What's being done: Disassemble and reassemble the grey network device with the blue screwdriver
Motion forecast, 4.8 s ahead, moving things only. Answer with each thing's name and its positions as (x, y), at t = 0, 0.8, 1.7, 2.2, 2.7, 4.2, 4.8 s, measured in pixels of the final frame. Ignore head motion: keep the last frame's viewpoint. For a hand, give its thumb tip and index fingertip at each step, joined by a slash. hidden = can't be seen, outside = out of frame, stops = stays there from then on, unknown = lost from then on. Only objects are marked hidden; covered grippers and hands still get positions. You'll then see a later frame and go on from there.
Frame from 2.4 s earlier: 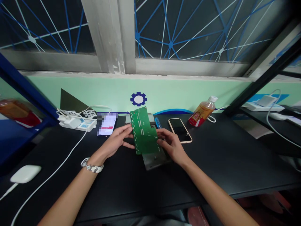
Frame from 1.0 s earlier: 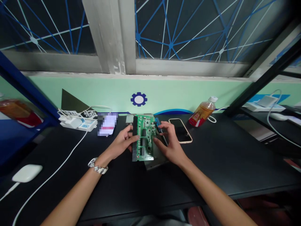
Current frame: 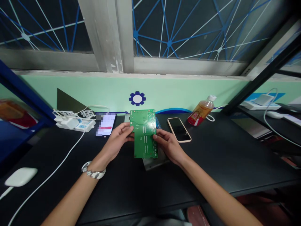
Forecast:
green circuit board: (144, 134) (152, 132) (149, 137) (150, 144) (149, 148) stops
grey metal device tray: (154, 159) (154, 159) (154, 159) (154, 159) (154, 159) (151, 149) (151, 148)
left hand: (134, 127)/(134, 125) (144, 141)/(150, 132) (146, 138)/(145, 135) (146, 141)/(146, 143) (135, 133)/(137, 130) (136, 130)/(141, 129) (136, 131)/(141, 129)
right hand: (153, 136)/(150, 135) (160, 133)/(150, 146) (146, 149)/(150, 132) (153, 139)/(152, 139) (155, 142)/(160, 145) (152, 144)/(156, 145) (163, 149)/(163, 145)

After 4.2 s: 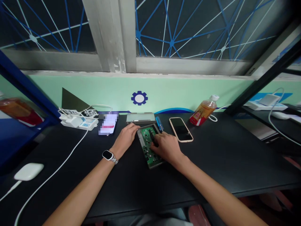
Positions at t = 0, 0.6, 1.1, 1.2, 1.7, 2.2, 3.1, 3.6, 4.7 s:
blue-handled screwdriver: (160, 127) (160, 127) (160, 127) (160, 127) (160, 127) (160, 127) (161, 127) (178, 117) (179, 120)
left hand: (138, 129)/(143, 129) (138, 130)/(143, 128) (122, 127)/(124, 126) (121, 130)/(123, 130) (123, 132)/(124, 133) (129, 130)/(131, 132) (141, 133)/(141, 133) (137, 128)/(138, 128) (139, 129)/(138, 129)
right hand: (154, 143)/(157, 144) (165, 148)/(164, 144) (162, 148)/(161, 143) (161, 149)/(160, 140) (160, 149)/(159, 142) (160, 149)/(159, 139) (166, 137)/(167, 139) (164, 122)/(166, 123) (162, 123)/(162, 124)

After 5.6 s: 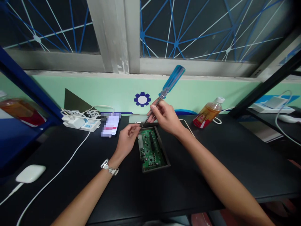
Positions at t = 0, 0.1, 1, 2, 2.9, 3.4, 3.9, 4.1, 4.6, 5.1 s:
blue-handled screwdriver: (163, 94) (156, 95) (145, 107) stops
left hand: (139, 128)/(141, 127) (139, 129)/(141, 126) (140, 130)/(143, 129) (145, 127)/(144, 127) stops
right hand: (151, 107)/(151, 111) (147, 108)/(148, 112) (140, 117)/(144, 121) (138, 119)/(145, 123) (141, 119)/(140, 119) (140, 118)/(144, 120) (141, 120)/(138, 115) (143, 121)/(138, 118) (140, 119)/(142, 120) (138, 118)/(144, 118)

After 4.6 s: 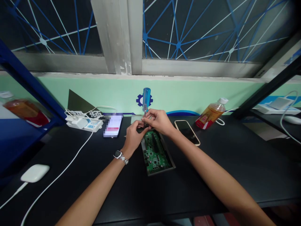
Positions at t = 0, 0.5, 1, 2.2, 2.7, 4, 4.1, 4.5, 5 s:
blue-handled screwdriver: (146, 109) (146, 109) (146, 109) (146, 109) (147, 109) (171, 110) (181, 118) (186, 124) (187, 125)
left hand: (149, 128)/(145, 126) (148, 127)/(146, 128) (146, 127)/(150, 126) (146, 129)/(149, 126) (143, 130)/(147, 131) (137, 133)/(137, 134) (144, 132)/(144, 133) (146, 130)/(147, 131) (148, 131)/(149, 132)
right hand: (143, 120)/(145, 120) (141, 119)/(147, 119) (144, 120)/(143, 120) (144, 112)/(149, 112) (142, 111)/(151, 111) (165, 112)/(165, 116) (169, 119)/(173, 120) (174, 125)/(180, 125) (174, 124)/(179, 126)

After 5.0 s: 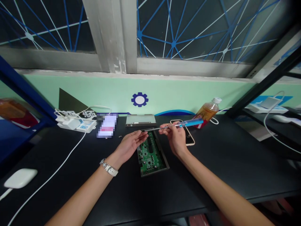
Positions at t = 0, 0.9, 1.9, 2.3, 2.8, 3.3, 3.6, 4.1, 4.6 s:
blue-handled screwdriver: (181, 125) (181, 123) (160, 106) (157, 107) (156, 108) stops
left hand: (142, 132)/(143, 133) (141, 130)/(142, 131) (138, 131)/(141, 128) (138, 133)/(143, 130) (147, 131)/(149, 127) (154, 128)/(153, 127) (154, 128)/(156, 127) (154, 128)/(154, 124) (155, 127)/(152, 126)
right hand: (168, 124)/(173, 126) (167, 124)/(171, 124) (154, 111)/(154, 119) (151, 113)/(153, 121) (150, 115)/(152, 122) (149, 116)/(154, 124) (153, 119)/(149, 116) (152, 119)/(153, 120) (150, 117)/(155, 118)

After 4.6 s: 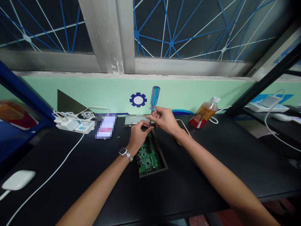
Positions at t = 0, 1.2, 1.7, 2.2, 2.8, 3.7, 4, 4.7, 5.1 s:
green circuit board: (148, 154) (148, 154) (148, 154) (148, 154) (148, 154) (148, 154) (146, 154) (141, 160) (136, 157)
grey metal device tray: (150, 154) (150, 154) (150, 154) (150, 154) (150, 154) (150, 154) (148, 154) (142, 162) (136, 157)
blue-handled screwdriver: (153, 108) (153, 108) (152, 107) (153, 108) (152, 108) (152, 108) (163, 98) (170, 96) (163, 101)
left hand: (153, 127)/(150, 126) (154, 127)/(150, 126) (152, 126)/(154, 127) (153, 127)/(153, 124) (152, 126)/(155, 125) (143, 131)/(146, 132) (134, 133)/(135, 133) (144, 142)/(144, 138) (131, 142)/(129, 131)
right hand: (147, 117)/(153, 118) (148, 116)/(154, 118) (150, 118)/(147, 115) (148, 117)/(152, 119) (150, 112)/(152, 112) (147, 111)/(156, 112) (158, 102)/(164, 104) (168, 96)/(165, 100) (160, 101)/(159, 105)

